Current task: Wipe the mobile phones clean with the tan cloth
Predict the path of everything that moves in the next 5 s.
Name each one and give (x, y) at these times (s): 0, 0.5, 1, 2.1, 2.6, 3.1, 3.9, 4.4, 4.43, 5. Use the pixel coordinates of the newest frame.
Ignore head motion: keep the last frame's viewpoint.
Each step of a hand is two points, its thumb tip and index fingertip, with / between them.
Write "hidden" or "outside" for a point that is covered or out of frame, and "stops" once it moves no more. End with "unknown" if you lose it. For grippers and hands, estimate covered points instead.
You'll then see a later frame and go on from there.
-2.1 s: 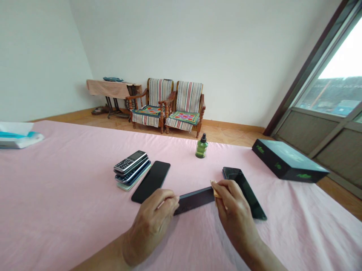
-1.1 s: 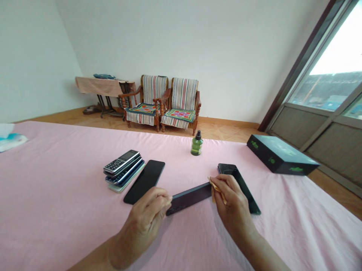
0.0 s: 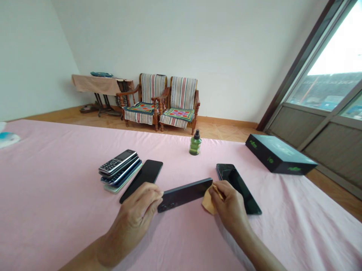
dark blue smartphone: (185, 194) (185, 194) (184, 194) (170, 201) stops
tan cloth: (210, 199) (208, 198) (206, 200) (189, 221) (188, 219) (201, 213) (190, 224) (186, 226) (186, 226) (188, 230)
left hand: (159, 197)/(163, 202) (158, 197)/(163, 200) (158, 196)/(162, 200) (165, 225)/(174, 218) (162, 216)/(170, 216) (163, 219)/(171, 219) (163, 215)/(171, 216) (161, 215)/(170, 216) (161, 215)/(170, 216) (164, 216)/(173, 217)
right hand: (213, 187)/(208, 191) (213, 187)/(208, 187) (209, 190)/(206, 185) (198, 219)/(187, 212) (200, 215)/(189, 210) (210, 206)/(202, 200) (204, 217)/(191, 202) (204, 226)/(188, 218) stops

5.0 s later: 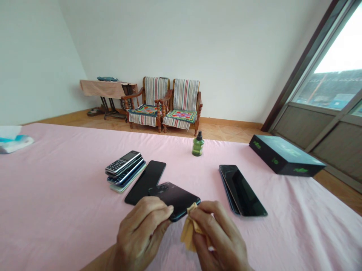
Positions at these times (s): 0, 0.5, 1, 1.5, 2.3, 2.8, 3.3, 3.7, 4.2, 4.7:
dark blue smartphone: (174, 199) (175, 199) (174, 199) (175, 199) (181, 201) (184, 192) (184, 192) (185, 192) stops
tan cloth: (191, 229) (193, 227) (194, 225) (194, 225) (192, 238) (200, 224) (191, 216) (191, 217) (188, 219) (193, 217)
left hand: (167, 214)/(175, 215) (169, 215)/(176, 217) (170, 214)/(176, 216) (169, 216)/(177, 218) (168, 215)/(175, 217) (169, 206)/(175, 204) (170, 205)/(177, 203) stops
right hand: (206, 225)/(190, 217) (206, 223)/(193, 215) (207, 222)/(192, 213) (203, 225)/(191, 218) (207, 228)/(193, 222) (213, 217)/(204, 213) (198, 221)/(189, 213) (199, 221)/(189, 213) (197, 224)/(187, 214) (199, 220)/(191, 213)

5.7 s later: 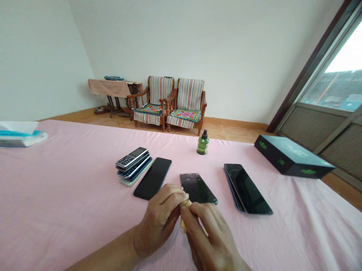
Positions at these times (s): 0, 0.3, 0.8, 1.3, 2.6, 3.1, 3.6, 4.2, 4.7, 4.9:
dark blue smartphone: (197, 188) (196, 188) (193, 186) (192, 185) (192, 185) (181, 180) (189, 183) (189, 187) (195, 200) (198, 204)
tan cloth: (185, 212) (194, 213) (211, 204) (206, 204) (208, 201) (203, 214) (207, 213) (210, 214) (212, 205) (215, 201)
left hand: (184, 206)/(192, 203) (182, 204)/(190, 202) (179, 194)/(184, 192) (179, 192)/(184, 190) (181, 194)/(186, 192) (171, 185)/(172, 183) (174, 186)/(173, 189) (180, 196)/(170, 196) (186, 220)/(185, 191) (188, 230)/(191, 201)
right hand: (192, 223)/(181, 210) (200, 217)/(194, 204) (218, 203)/(211, 194) (215, 211)/(206, 196) (216, 207)/(207, 195) (210, 207)/(200, 201) (212, 201)/(205, 200) (211, 200)/(205, 202) (214, 195)/(208, 194) (218, 192)/(212, 190)

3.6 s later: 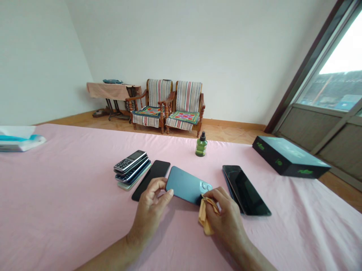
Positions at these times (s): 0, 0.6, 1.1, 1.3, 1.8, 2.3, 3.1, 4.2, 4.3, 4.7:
dark blue smartphone: (188, 186) (187, 189) (194, 203) (197, 207) (193, 190) (194, 191) (203, 202) stops
tan cloth: (205, 215) (209, 216) (210, 207) (214, 203) (213, 205) (211, 210) (209, 200) (202, 193) (202, 197) (204, 190)
left hand: (172, 189)/(171, 192) (178, 199)/(168, 200) (185, 224)/(183, 194) (187, 233)/(190, 204) (183, 213)/(185, 188) (186, 212)/(184, 187) (193, 241)/(201, 240) (195, 227)/(200, 236) stops
right hand: (210, 203)/(203, 203) (210, 202)/(204, 205) (213, 197)/(207, 196) (217, 194)/(211, 192) (217, 195)/(211, 194) (214, 200)/(207, 200) (214, 193)/(208, 192) (204, 185)/(199, 191) (204, 190)/(198, 198) (207, 185)/(200, 187)

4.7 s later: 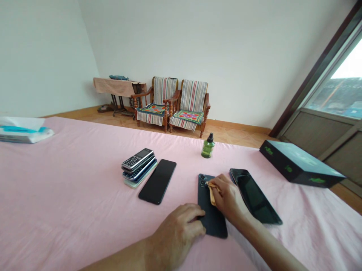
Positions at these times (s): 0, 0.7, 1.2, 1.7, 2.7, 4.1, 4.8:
tan cloth: (212, 193) (204, 185) (204, 186) (205, 188) (206, 194) (201, 181) (202, 187)
right hand: (215, 189)/(208, 190) (206, 181)/(199, 184) (206, 182)/(201, 186) (208, 183)/(202, 185) (209, 189)/(203, 192) (205, 177)/(199, 179) (205, 180)/(199, 182)

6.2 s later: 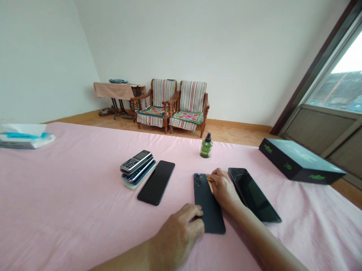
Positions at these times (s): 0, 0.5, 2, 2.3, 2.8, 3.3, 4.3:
tan cloth: (210, 183) (218, 216) (201, 201) (202, 224) (196, 178) (198, 197) (212, 191)
left hand: (201, 229)/(203, 239) (201, 230)/(201, 235) (197, 226)/(199, 232) (197, 225)/(198, 231) (199, 227)/(201, 228) (190, 227)/(198, 224) (194, 229)/(203, 218)
right hand: (212, 179)/(205, 182) (222, 212)/(210, 213) (207, 207)/(200, 214) (209, 229)/(201, 239) (201, 177)/(192, 180) (204, 202)/(195, 209) (216, 191)/(205, 188)

